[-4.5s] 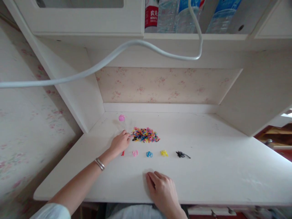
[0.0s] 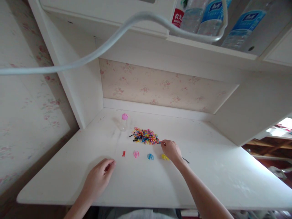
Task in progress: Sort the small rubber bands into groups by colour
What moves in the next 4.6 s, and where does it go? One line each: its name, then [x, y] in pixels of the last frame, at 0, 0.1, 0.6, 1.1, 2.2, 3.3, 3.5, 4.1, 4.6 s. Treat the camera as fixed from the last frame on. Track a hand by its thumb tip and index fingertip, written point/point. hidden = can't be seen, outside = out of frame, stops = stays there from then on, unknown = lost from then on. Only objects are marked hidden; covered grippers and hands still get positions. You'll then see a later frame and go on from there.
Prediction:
blue rubber band: [159, 142] [160, 142] [159, 141] [144, 156] [152, 156] hidden hidden hidden hidden
blue rubber band: [159, 142] [160, 142] [158, 141] [143, 157] [145, 165] [153, 157] [153, 157] hidden hidden
left hand: [115, 164]/[115, 165] [115, 164]/[115, 165] [115, 164]/[116, 165] [144, 159]/[145, 159] [145, 167]/[145, 169] [153, 157]/[150, 159] [154, 158]/[150, 159] [133, 173]/[135, 175] [132, 175]/[135, 178]
right hand: [163, 143]/[161, 145] [163, 143]/[161, 145] [162, 141]/[160, 144] [145, 158]/[147, 165] [155, 156]/[153, 159] [161, 170]/[157, 175] [161, 170]/[157, 174] [160, 146]/[158, 143] [156, 143]/[154, 141]

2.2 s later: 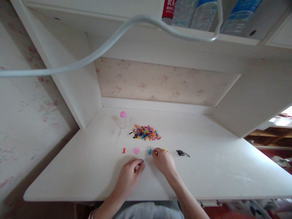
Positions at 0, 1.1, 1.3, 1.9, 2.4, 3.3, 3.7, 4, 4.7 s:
blue rubber band: [145, 161] [153, 152] [153, 153] hidden hidden hidden hidden hidden hidden
pink rubber band: hidden hidden hidden hidden hidden [152, 137] [156, 138] [156, 138] [141, 147]
left hand: [144, 163]/[145, 164] [153, 153]/[150, 155] [154, 153]/[150, 154] [133, 169]/[135, 171] [132, 171]/[135, 173] [132, 171]/[135, 176] stops
right hand: [155, 152]/[153, 154] [161, 165]/[157, 169] [161, 165]/[157, 169] [160, 141]/[158, 139] [155, 139]/[154, 137] [155, 137]/[153, 137] [159, 137]/[156, 137] [159, 137]/[156, 138] [143, 146]/[142, 149]

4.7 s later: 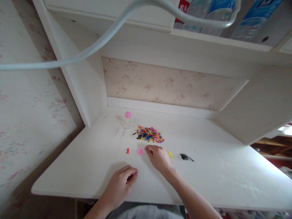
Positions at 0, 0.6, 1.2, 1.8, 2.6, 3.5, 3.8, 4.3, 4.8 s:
pink rubber band: [146, 148] [141, 154] hidden hidden hidden hidden hidden hidden hidden
blue rubber band: hidden hidden hidden [152, 137] [157, 149] hidden hidden hidden hidden
black rubber band: hidden hidden hidden hidden hidden hidden [159, 143] [158, 143] [166, 144]
left hand: [137, 173]/[139, 177] [137, 173]/[139, 177] [149, 155]/[149, 158] [153, 138]/[152, 139] [156, 150]/[154, 152] [143, 167]/[145, 169] [142, 172]/[145, 175] [141, 175]/[144, 178] [142, 175]/[145, 179]
right hand: [148, 148]/[146, 151] [144, 155]/[144, 160] [170, 171]/[166, 173] [170, 174]/[165, 176] [169, 174]/[164, 177] [164, 153]/[161, 155] [158, 143]/[156, 143] [156, 143]/[155, 143] [169, 144]/[167, 146]

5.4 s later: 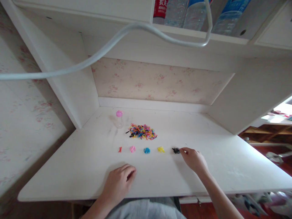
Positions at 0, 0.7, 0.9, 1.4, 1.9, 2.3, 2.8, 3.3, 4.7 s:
small bunch of black rubber bands: [132, 136] [132, 136] [132, 136] [130, 136] [130, 135] [130, 133] [129, 129] [128, 130] [174, 148]
left hand: [134, 172]/[137, 175] [130, 148]/[131, 150] [128, 140]/[129, 139] [130, 136]/[130, 137] [130, 137]/[131, 136] [129, 135]/[129, 135] [125, 133]/[131, 131] [125, 133]/[130, 132] [175, 146]/[173, 147]
right hand: [182, 150]/[180, 152] [183, 160]/[181, 163] [183, 161]/[180, 163] stops

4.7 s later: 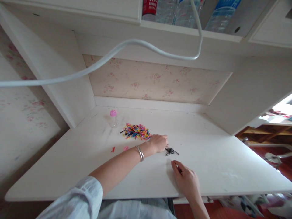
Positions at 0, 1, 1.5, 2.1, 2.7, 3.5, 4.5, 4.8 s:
left hand: [168, 146]/[166, 147] [104, 158]/[107, 159] [105, 158]/[108, 159] [105, 159]/[108, 160] [106, 159]/[108, 159] [106, 159]/[108, 160] stops
right hand: [174, 163]/[171, 164] [176, 155]/[175, 157] [172, 148]/[171, 147] [168, 147]/[167, 149] [184, 158]/[181, 155] [180, 155]/[179, 153] unknown

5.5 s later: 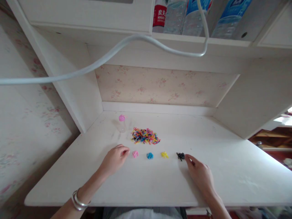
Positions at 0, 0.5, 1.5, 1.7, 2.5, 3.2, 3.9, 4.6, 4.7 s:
black rubber band: hidden hidden [132, 134] [132, 134] [167, 148] [179, 154] hidden hidden hidden
left hand: [128, 151]/[130, 153] [134, 137]/[134, 138] [132, 136]/[132, 134] [132, 135]/[132, 135] [166, 148]/[168, 145] [178, 146]/[180, 146] [116, 164]/[116, 163] stops
right hand: [187, 157]/[185, 157] [191, 158]/[189, 159] [189, 158]/[187, 159] [189, 158]/[187, 159] [191, 158]/[189, 159] [192, 158]/[189, 159] [163, 151]/[162, 153] [149, 142]/[149, 144] [151, 142]/[151, 144]

